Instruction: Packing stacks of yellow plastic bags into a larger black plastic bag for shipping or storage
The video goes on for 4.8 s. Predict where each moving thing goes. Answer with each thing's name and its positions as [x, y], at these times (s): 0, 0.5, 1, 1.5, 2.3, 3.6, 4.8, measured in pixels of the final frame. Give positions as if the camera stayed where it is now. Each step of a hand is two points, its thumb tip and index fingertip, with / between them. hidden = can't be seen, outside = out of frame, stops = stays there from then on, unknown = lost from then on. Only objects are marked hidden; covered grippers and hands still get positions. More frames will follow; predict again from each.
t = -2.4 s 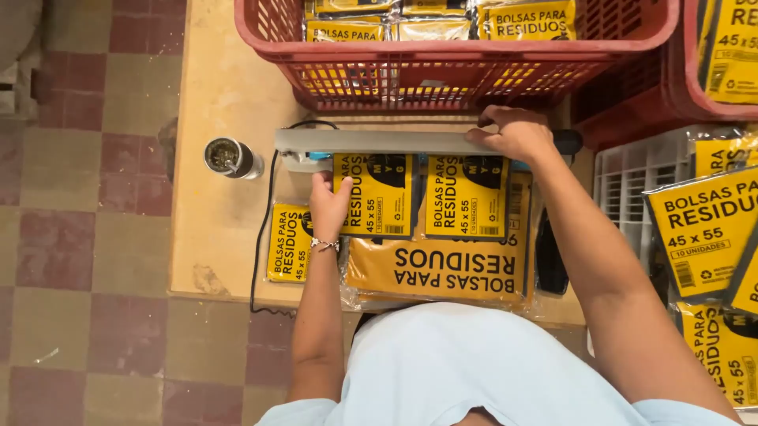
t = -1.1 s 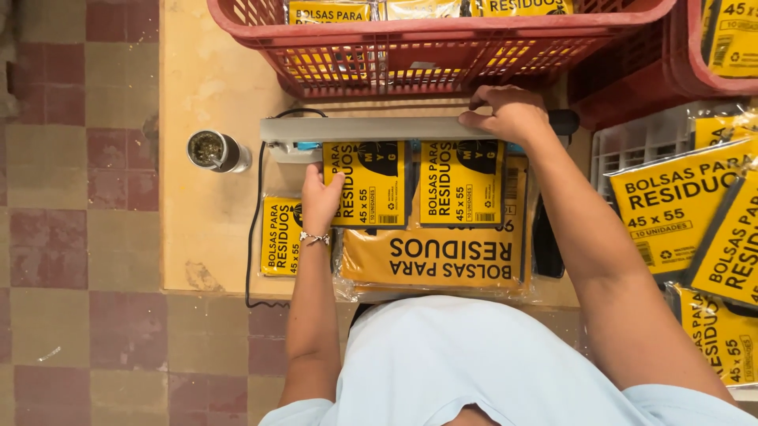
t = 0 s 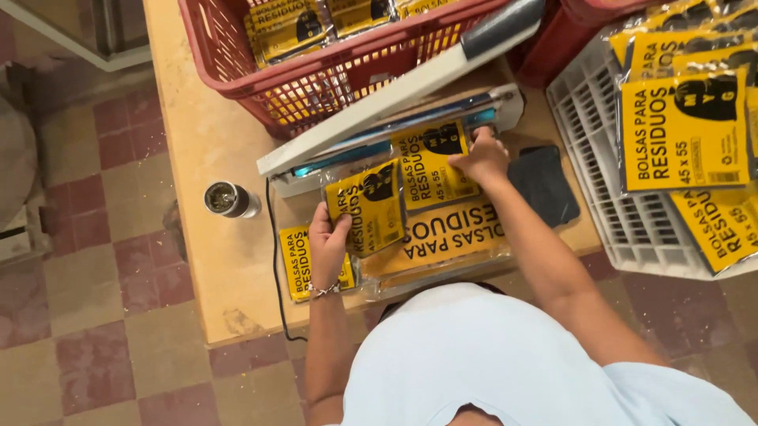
yellow packet of bags: [366, 209] [347, 228] [401, 229] [417, 221] [638, 260] outside outside
yellow packet of bags: [435, 163] [425, 177] [554, 165] [554, 165] [554, 165] hidden hidden
left hand: [348, 215]/[349, 207] [328, 231]/[323, 212] [373, 220]/[381, 201] [403, 205]/[391, 187] [605, 269]/[605, 269] outside outside
right hand: [448, 159]/[477, 137] [440, 170]/[441, 153] [424, 205]/[421, 195] [434, 215]/[432, 209] [649, 284]/[639, 276] outside outside

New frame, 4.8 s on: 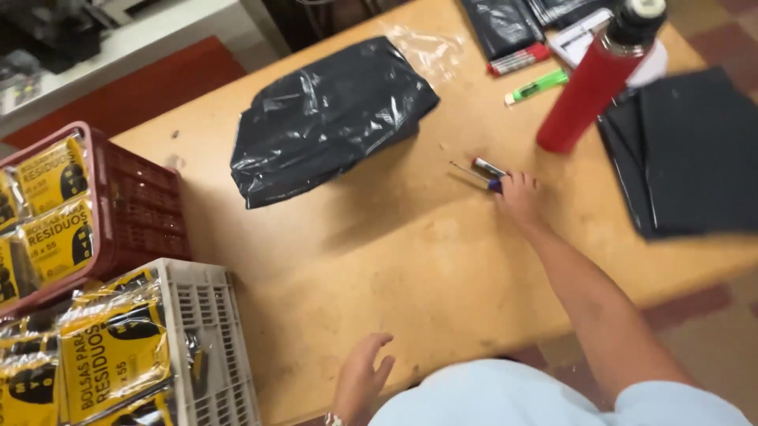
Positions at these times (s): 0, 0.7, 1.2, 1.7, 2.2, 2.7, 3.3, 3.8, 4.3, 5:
large black plastic bag: [332, 118] [329, 106] [330, 101] [341, 113] [348, 176] [351, 286] [390, 245] [386, 238] [405, 266] [390, 291]
blue-handled screwdriver: [480, 179] [498, 174] [512, 171] stops
red-capped marker: [489, 169] [504, 160] [516, 153] stops
left hand: [390, 358]/[390, 339] [255, 110]/[277, 124] [333, 113]/[334, 104] [265, 135]/[260, 117] [245, 215]/[242, 192] [255, 357]/[260, 322] [342, 281]/[322, 256] [376, 331]/[362, 279] [375, 348]/[378, 345] [373, 352]/[384, 342]
right hand: [495, 195]/[503, 181] [392, 127]/[380, 101] [412, 115]/[399, 100] [411, 85]/[405, 86] [444, 147]/[434, 140] [505, 280]/[485, 275] [438, 267]/[432, 202] [438, 301]/[407, 250] [423, 355]/[437, 332] [374, 330]/[372, 314]

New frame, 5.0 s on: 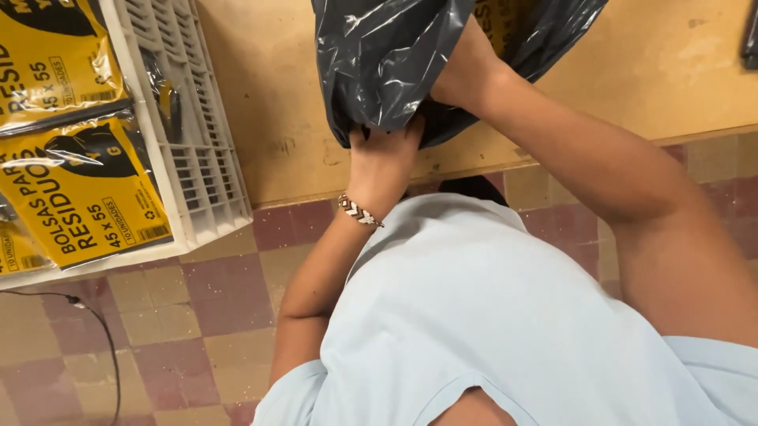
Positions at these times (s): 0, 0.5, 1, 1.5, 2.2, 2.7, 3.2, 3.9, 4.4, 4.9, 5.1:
large black plastic bag: [432, 59] [409, 79] [401, 72] [410, 72] outside outside outside outside stops
stack of yellow packets: hidden hidden hidden hidden hidden hidden outside outside outside outside [128, 156]
left hand: [402, 129]/[419, 118] [399, 164]/[417, 119] [401, 164]/[413, 121] [403, 172]/[414, 124] [315, 15]/[276, 6] outside outside outside outside outside [152, 208]/[68, 198]
right hand: [412, 98]/[418, 72] [462, 138]/[468, 112] [475, 166]/[478, 135] [429, 125]/[429, 81] outside outside unknown

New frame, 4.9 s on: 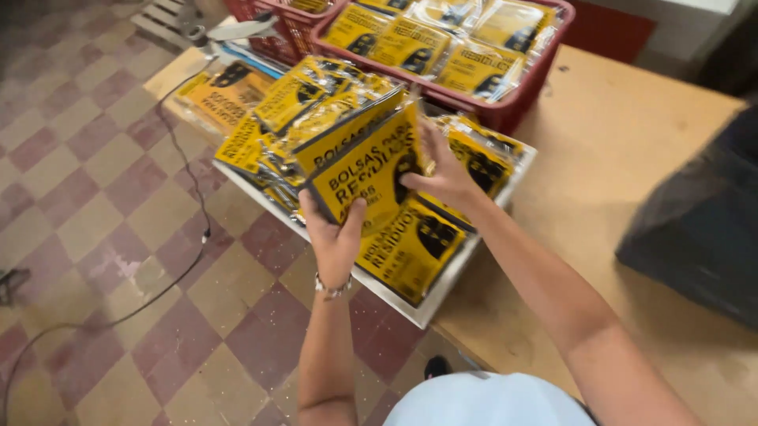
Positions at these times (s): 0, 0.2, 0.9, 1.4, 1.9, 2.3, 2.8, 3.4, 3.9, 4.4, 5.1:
stack of yellow packets: [365, 166] [526, 255] [662, 397] [689, 406] [658, 405] [662, 405] [667, 406] [601, 353] [554, 324] [569, 341] [652, 374]
left hand: [362, 201]/[336, 180] [492, 281]/[459, 240] [610, 393]/[588, 373] [655, 384]/[623, 350] [589, 384]/[572, 357] [512, 321]/[505, 295] [639, 400]/[611, 368] [560, 345]/[548, 317] [513, 313]/[502, 292] [540, 337]/[526, 326] [400, 213]/[383, 203]
right hand: [403, 190]/[414, 138] [555, 294]/[570, 235] outside/[698, 419] outside/[703, 413] [657, 420]/[661, 419] outside [677, 425]/[691, 424] [615, 373]/[620, 375] [578, 345]/[586, 341] [561, 336]/[578, 340] [613, 311]/[640, 294]

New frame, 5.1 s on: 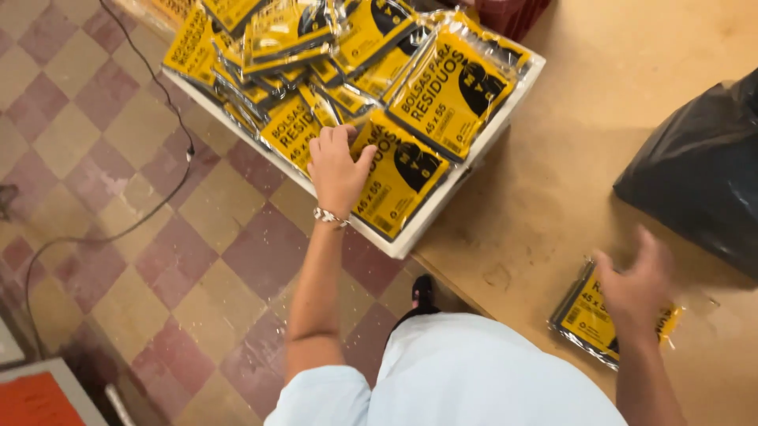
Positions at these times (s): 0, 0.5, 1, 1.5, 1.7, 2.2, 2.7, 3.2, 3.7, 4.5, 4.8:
yellow packet of bags: [454, 91] [481, 97] [673, 319] [625, 322] [630, 322] [627, 319] [627, 319] hidden hidden hidden hidden
stack of yellow packets: [604, 317] [604, 317] [604, 317] [628, 334] [630, 330] [621, 321] stops
yellow packet of bags: [393, 175] [393, 175] [393, 175] [393, 175] [393, 175] [396, 188] [380, 190] [547, 242] [651, 322] [630, 302] [630, 302]
yellow packet of bags: hidden hidden hidden hidden hidden hidden hidden [383, 181] [383, 181] [396, 184] [415, 171]
left hand: [374, 144]/[355, 132] [456, 89]/[455, 86] [603, 293]/[603, 279] [590, 310]/[578, 296] [590, 294]/[576, 270] [387, 153]/[379, 147] [392, 150]/[372, 132] [503, 259]/[455, 188] [593, 310]/[588, 306] [389, 160]/[385, 150] [403, 134]/[398, 127]
right hand: [599, 254]/[632, 238] [501, 120]/[548, 67] [737, 324]/[725, 323] [656, 328]/[669, 334] [676, 328]/[713, 331] [467, 197]/[484, 161] [405, 180]/[417, 167] [580, 268]/[588, 248] [654, 342]/[672, 343] [557, 245]/[587, 228] [447, 179]/[476, 125]

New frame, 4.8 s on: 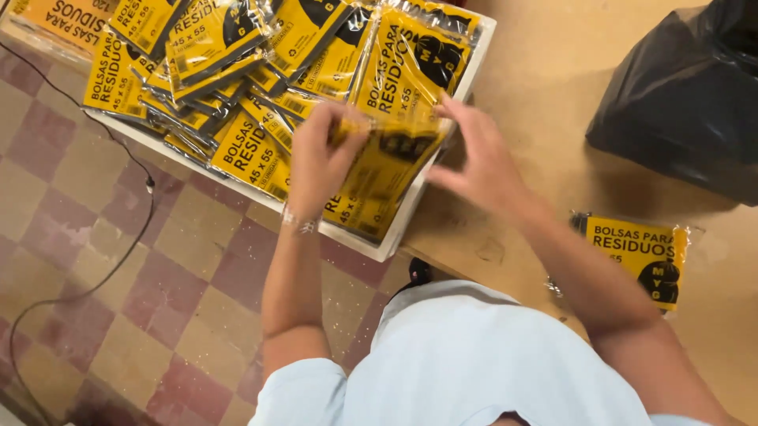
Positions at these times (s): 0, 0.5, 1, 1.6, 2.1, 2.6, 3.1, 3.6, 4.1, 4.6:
large black plastic bag: [685, 101] [685, 101] [685, 101] [685, 101] [685, 101] [685, 101] [685, 101] [685, 101] [685, 101] outside
stack of yellow packets: [625, 266] [625, 266] [625, 266] [626, 272] [623, 268] [617, 283] [623, 276] [628, 266] [628, 262] [655, 267]
yellow packet of bags: [388, 166] [414, 55] [514, 156] [622, 265] hidden hidden hidden hidden hidden hidden
left hand: [366, 128]/[359, 122] [399, 31]/[390, 15] [516, 109]/[498, 93] [600, 273]/[580, 247] [607, 263]/[572, 241] [613, 286]/[589, 265] [559, 269]/[587, 231] [606, 276]/[588, 242] [674, 230]/[663, 192] [715, 92]/[746, 51]
right hand: [424, 168]/[443, 104] [432, 71]/[441, 55] unknown

